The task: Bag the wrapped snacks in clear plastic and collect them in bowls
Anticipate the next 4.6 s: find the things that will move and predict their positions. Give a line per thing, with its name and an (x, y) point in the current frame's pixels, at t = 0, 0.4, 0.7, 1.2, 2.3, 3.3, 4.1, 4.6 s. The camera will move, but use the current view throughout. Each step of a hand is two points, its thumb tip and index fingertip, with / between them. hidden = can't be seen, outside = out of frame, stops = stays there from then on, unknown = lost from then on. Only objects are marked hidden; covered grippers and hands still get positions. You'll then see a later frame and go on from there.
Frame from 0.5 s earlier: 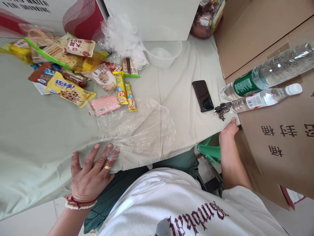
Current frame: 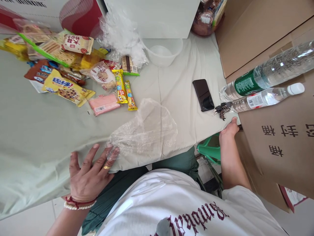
clear plastic sheet: (146, 131) (145, 137) (143, 144) (138, 144) (127, 157) (128, 147) (129, 150) (121, 156)
pair of yellow snack sticks: (125, 90) (125, 90) (125, 90) (125, 90) (125, 90) (125, 90) (125, 90) (120, 77)
left hand: (114, 165)/(118, 151) (114, 165)/(118, 150) (112, 167)/(118, 146) (112, 152)/(111, 165) (118, 133)/(120, 132) (104, 151)/(103, 151) (114, 146)/(114, 130) (114, 149)/(112, 133)

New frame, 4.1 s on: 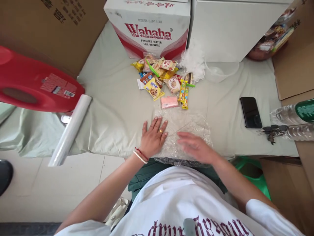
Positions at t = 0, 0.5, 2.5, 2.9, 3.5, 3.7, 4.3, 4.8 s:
clear plastic sheet: (185, 134) (179, 136) stops
pair of yellow snack sticks: (184, 94) (183, 86) (180, 128) (180, 128) (178, 127) (187, 125) (177, 131) (171, 133)
dark and yellow snack bar: hidden hidden hidden (205, 61) (178, 125) (187, 123) (177, 130) (179, 131)
right hand: (181, 141)/(177, 138) (178, 96)/(183, 94) (180, 69)/(180, 66) (203, 54)/(196, 54) (181, 133)/(179, 122) (191, 130)/(187, 120) (177, 138)/(174, 123) (177, 138)/(169, 129)

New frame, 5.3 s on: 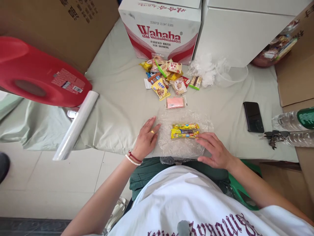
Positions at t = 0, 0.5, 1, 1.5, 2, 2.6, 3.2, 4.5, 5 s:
clear plastic sheet: (185, 134) (184, 132) (184, 127) (178, 129) (179, 131) (186, 129) (185, 130) (254, 59) (237, 69)
pair of yellow snack sticks: (185, 131) (185, 131) (185, 131) (179, 129) (180, 130) (187, 128) (185, 130) (254, 60) (237, 69)
dark and yellow snack bar: (186, 132) (186, 132) (186, 132) (184, 131) (183, 130) (185, 129) (187, 129) (252, 61) hidden
left hand: (155, 134)/(162, 124) (161, 143)/(164, 143) (147, 132)/(152, 127) (174, 138)/(182, 132) (168, 123)/(161, 121) (185, 134)/(186, 132) (184, 138)/(189, 130) (154, 136)/(155, 132) (155, 138)/(159, 136)
right hand: (197, 159)/(193, 140) (206, 142)/(200, 142) (190, 112)/(189, 105) (188, 132)/(180, 131) (190, 137)/(181, 136) (194, 139)/(186, 138) (192, 125)/(194, 126) (248, 59)/(251, 59) unknown

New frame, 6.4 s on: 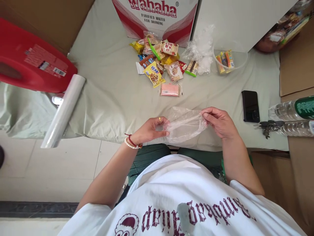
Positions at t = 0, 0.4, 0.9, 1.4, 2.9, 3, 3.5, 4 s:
clear plastic sheet: (185, 124) (183, 114) (173, 115) (172, 120) (177, 122) stops
pink wafer packet: (170, 89) (170, 89) (170, 89) (170, 89) (174, 88) (178, 89) (167, 119) (167, 116)
small red snack packet: (183, 66) (183, 66) (183, 66) (183, 66) (183, 66) (183, 66) (183, 66) (179, 36)
left hand: (171, 133)/(169, 126) (162, 118)/(157, 119) (153, 114)/(154, 118) (150, 112)/(150, 119) (159, 128)/(157, 111) stops
right hand: (203, 114)/(201, 114) (210, 107)/(209, 103) (180, 128)/(171, 127) (192, 134)/(185, 136) (175, 95)/(176, 89) (180, 94)/(183, 89) (171, 116)/(170, 110) (172, 43)/(173, 42)

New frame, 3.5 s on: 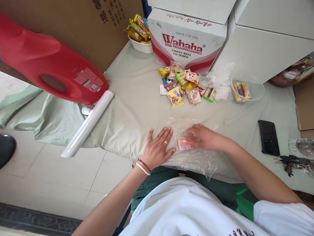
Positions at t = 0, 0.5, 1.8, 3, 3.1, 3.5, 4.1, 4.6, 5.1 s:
small red snack packet: (201, 91) (202, 68) (192, 140) (196, 108) (196, 108) (196, 108) (196, 108) (200, 111) (196, 139)
clear packet of round pink biscuits: (175, 69) (175, 69) (175, 69) (175, 69) (175, 69) (176, 71) (182, 68) (180, 73) (180, 73)
right hand: (189, 139)/(187, 132) (197, 75)/(197, 72) (191, 146)/(189, 135) (178, 81)/(175, 76) (181, 80)/(180, 79) (176, 80)/(178, 67) (178, 71)/(180, 67) (199, 114)/(202, 108) (194, 143)/(196, 141)

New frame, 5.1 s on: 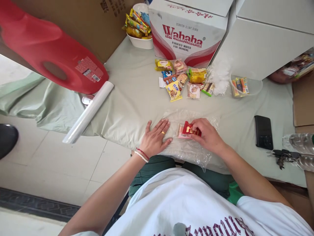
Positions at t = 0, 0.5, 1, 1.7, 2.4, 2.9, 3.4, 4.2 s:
clear plastic sheet: (192, 138) (192, 138) (192, 138) (190, 130) (191, 130) (193, 131) (183, 135) (185, 136)
pink wafer packet: (185, 132) (185, 132) (185, 132) (185, 132) (195, 138) (191, 137) (185, 138) (186, 137)
small red snack packet: (191, 129) (186, 134) (190, 136) (190, 135) (195, 132) (191, 131) (186, 135) (186, 136)
left hand: (171, 138)/(171, 122) (171, 139)/(171, 123) (156, 140)/(167, 128) (163, 125)/(159, 129) (185, 138)/(193, 132) (182, 126)/(181, 126) (176, 127)/(178, 120) (173, 136)/(173, 137)
right hand: (190, 134)/(192, 132) (189, 139)/(187, 137) (196, 150)/(194, 144) (215, 136)/(213, 143) (195, 119)/(194, 115) (195, 118)/(193, 119) (191, 145)/(182, 141) (191, 144)/(181, 142)

